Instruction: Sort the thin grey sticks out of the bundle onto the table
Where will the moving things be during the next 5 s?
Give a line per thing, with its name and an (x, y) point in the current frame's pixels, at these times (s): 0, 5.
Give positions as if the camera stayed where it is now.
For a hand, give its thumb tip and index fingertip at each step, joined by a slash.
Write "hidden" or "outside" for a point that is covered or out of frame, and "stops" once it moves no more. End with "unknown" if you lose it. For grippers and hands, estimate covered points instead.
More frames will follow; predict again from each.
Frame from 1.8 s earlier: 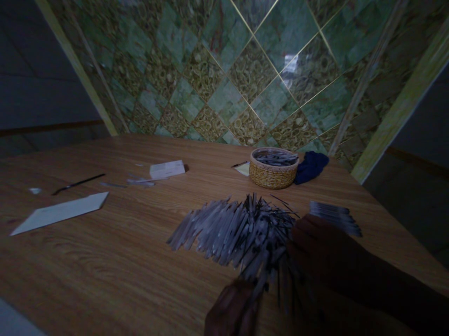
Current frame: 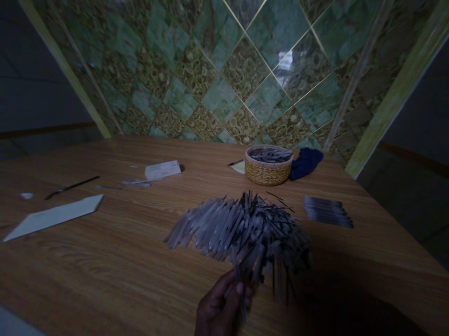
left hand: (243, 284)/(244, 273) (249, 263)/(249, 273)

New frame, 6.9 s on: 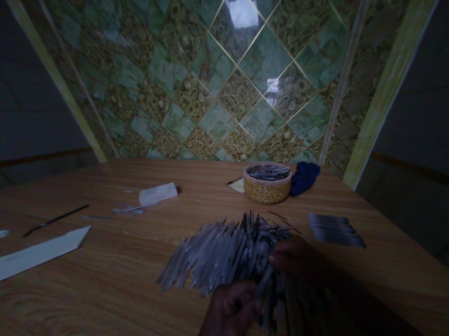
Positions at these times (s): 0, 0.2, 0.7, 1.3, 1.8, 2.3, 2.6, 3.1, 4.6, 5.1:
thin grey stick: (264, 281) (262, 281) (262, 277) (259, 275) (246, 269) (237, 273) (237, 269) (238, 274) (261, 307) (266, 309)
left hand: (261, 303)/(260, 316) (259, 300)/(258, 310) (252, 294)/(259, 294) (245, 291)/(252, 285) (247, 278)/(244, 286) (242, 270)/(236, 272) (243, 271)/(235, 269) (247, 274)/(242, 274) (261, 324)/(254, 326) unknown
right hand: (271, 259)/(288, 273) (272, 261)/(277, 269) (270, 260)/(282, 271) (267, 257)/(279, 271) (277, 242)/(289, 258) (324, 306)/(317, 314) (317, 315)/(317, 328) unknown

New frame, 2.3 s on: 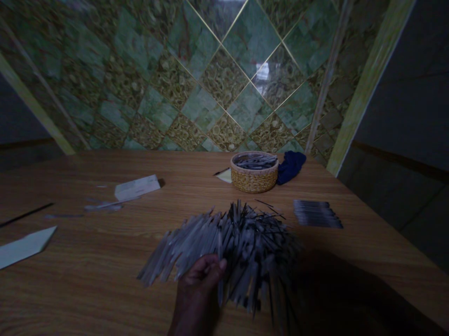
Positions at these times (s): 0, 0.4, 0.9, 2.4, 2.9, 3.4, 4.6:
thin grey stick: (220, 264) (220, 261) (221, 265) (244, 295) (250, 294) (248, 298) (249, 298)
left hand: (225, 261)/(219, 264) (226, 262)/(219, 261) (230, 265)/(225, 265) (244, 310)/(236, 314) unknown
right hand: (303, 286)/(297, 294) (297, 294)/(297, 305) unknown

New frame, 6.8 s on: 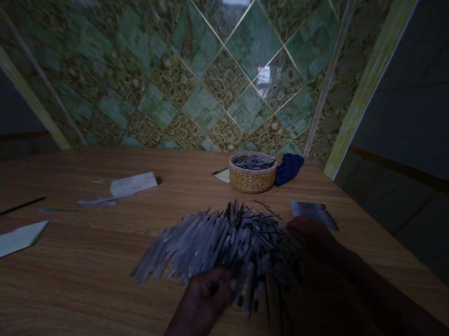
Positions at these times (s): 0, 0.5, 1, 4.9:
left hand: (238, 280)/(225, 300) (238, 282)/(224, 300) (239, 286)/(226, 303) (180, 251)/(177, 258)

